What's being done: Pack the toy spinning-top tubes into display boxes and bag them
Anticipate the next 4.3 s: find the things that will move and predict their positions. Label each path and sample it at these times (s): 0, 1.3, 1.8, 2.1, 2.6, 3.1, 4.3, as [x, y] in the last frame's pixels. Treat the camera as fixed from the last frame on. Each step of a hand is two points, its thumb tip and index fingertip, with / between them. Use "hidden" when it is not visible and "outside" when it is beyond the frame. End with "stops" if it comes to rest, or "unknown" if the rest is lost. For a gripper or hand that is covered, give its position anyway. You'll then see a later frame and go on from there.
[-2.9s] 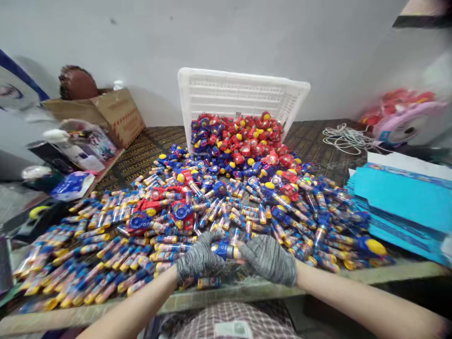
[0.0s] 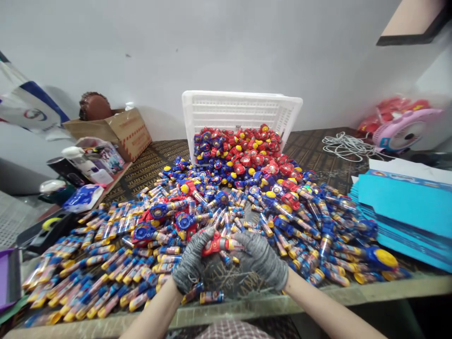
red spinning-top launcher: [211, 246] [164, 247] hidden hidden hidden [153, 260] [153, 260]
printed tube with yellow cap: [234, 245] [186, 251] hidden hidden hidden [176, 259] [176, 259]
blue spinning-top launcher: hidden hidden hidden hidden [229, 188] [221, 235] [223, 246]
printed tube with yellow cap: hidden hidden hidden [268, 208] [269, 209] [243, 239] [244, 253]
left hand: [215, 235]/[214, 234] [171, 238]/[168, 238] [226, 183]/[231, 181] [235, 180]/[240, 177] [230, 179]/[231, 187] [224, 223]/[223, 222] [221, 233]/[223, 232]
right hand: [235, 252]/[231, 240] [245, 224]/[241, 218] [252, 224]/[247, 216] [261, 212]/[263, 211] [265, 207]/[263, 199] [236, 243]/[236, 232] [234, 258]/[236, 256]

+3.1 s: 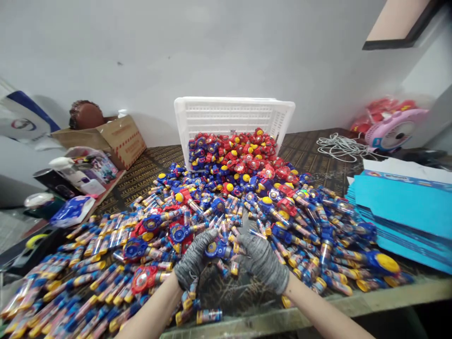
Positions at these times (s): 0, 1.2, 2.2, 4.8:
blue spinning-top launcher: [216, 249] [219, 260] [315, 178] hidden
printed tube with yellow cap: [240, 250] [241, 266] [323, 200] hidden
left hand: [219, 235]/[218, 233] [216, 245]/[219, 243] [232, 197]/[235, 189] [216, 273]/[218, 283]
right hand: [233, 255]/[232, 242] [230, 274]/[233, 270] [319, 200]/[314, 195] [236, 302]/[233, 288]

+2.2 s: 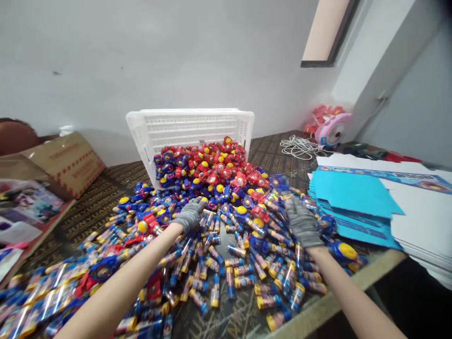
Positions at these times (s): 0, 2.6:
left hand: [205, 214]/[208, 204] [189, 318]/[193, 331]
right hand: [286, 204]/[281, 200] outside/[209, 334]

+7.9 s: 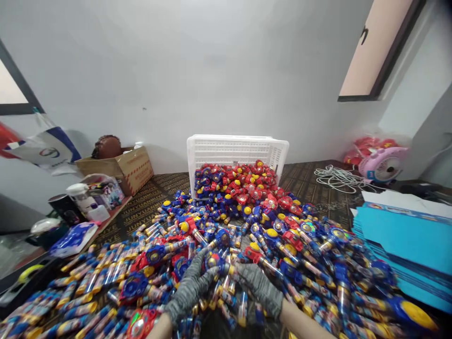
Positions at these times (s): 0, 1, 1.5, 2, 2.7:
blue spinning-top launcher: [213, 262] [210, 265] [208, 277] [211, 276] [219, 291]
printed tube with yellow cap: [236, 271] [231, 275] [228, 291] [230, 289] [243, 297]
left hand: [217, 267]/[213, 255] [208, 247]/[210, 249] [211, 255]/[213, 253] [215, 252]/[214, 251] [217, 278]/[218, 278]
right hand: [235, 267]/[234, 285] [226, 281]/[223, 267] [220, 288]/[219, 294] [225, 286]/[220, 296] [233, 307]/[235, 297]

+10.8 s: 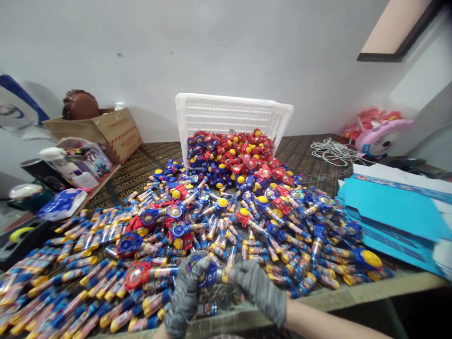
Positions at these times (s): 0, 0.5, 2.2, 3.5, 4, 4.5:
blue spinning-top launcher: [209, 274] [202, 264] [179, 228] stops
printed tube with yellow cap: [232, 277] [226, 276] [200, 225] stops
blue spinning-top launcher: hidden hidden [239, 179] [218, 245] [213, 251] [216, 247]
printed tube with yellow cap: hidden hidden [286, 222] [236, 252] [232, 259] [236, 257]
left hand: [211, 270]/[206, 262] [201, 250]/[200, 246] [239, 191]/[240, 181] [214, 234]/[215, 231] [217, 253]/[210, 238] [216, 232]/[214, 229]
right hand: [226, 270]/[223, 285] [223, 268]/[219, 289] [281, 228]/[280, 222] [232, 256]/[231, 244] [227, 253]/[230, 271] [230, 250]/[227, 267]

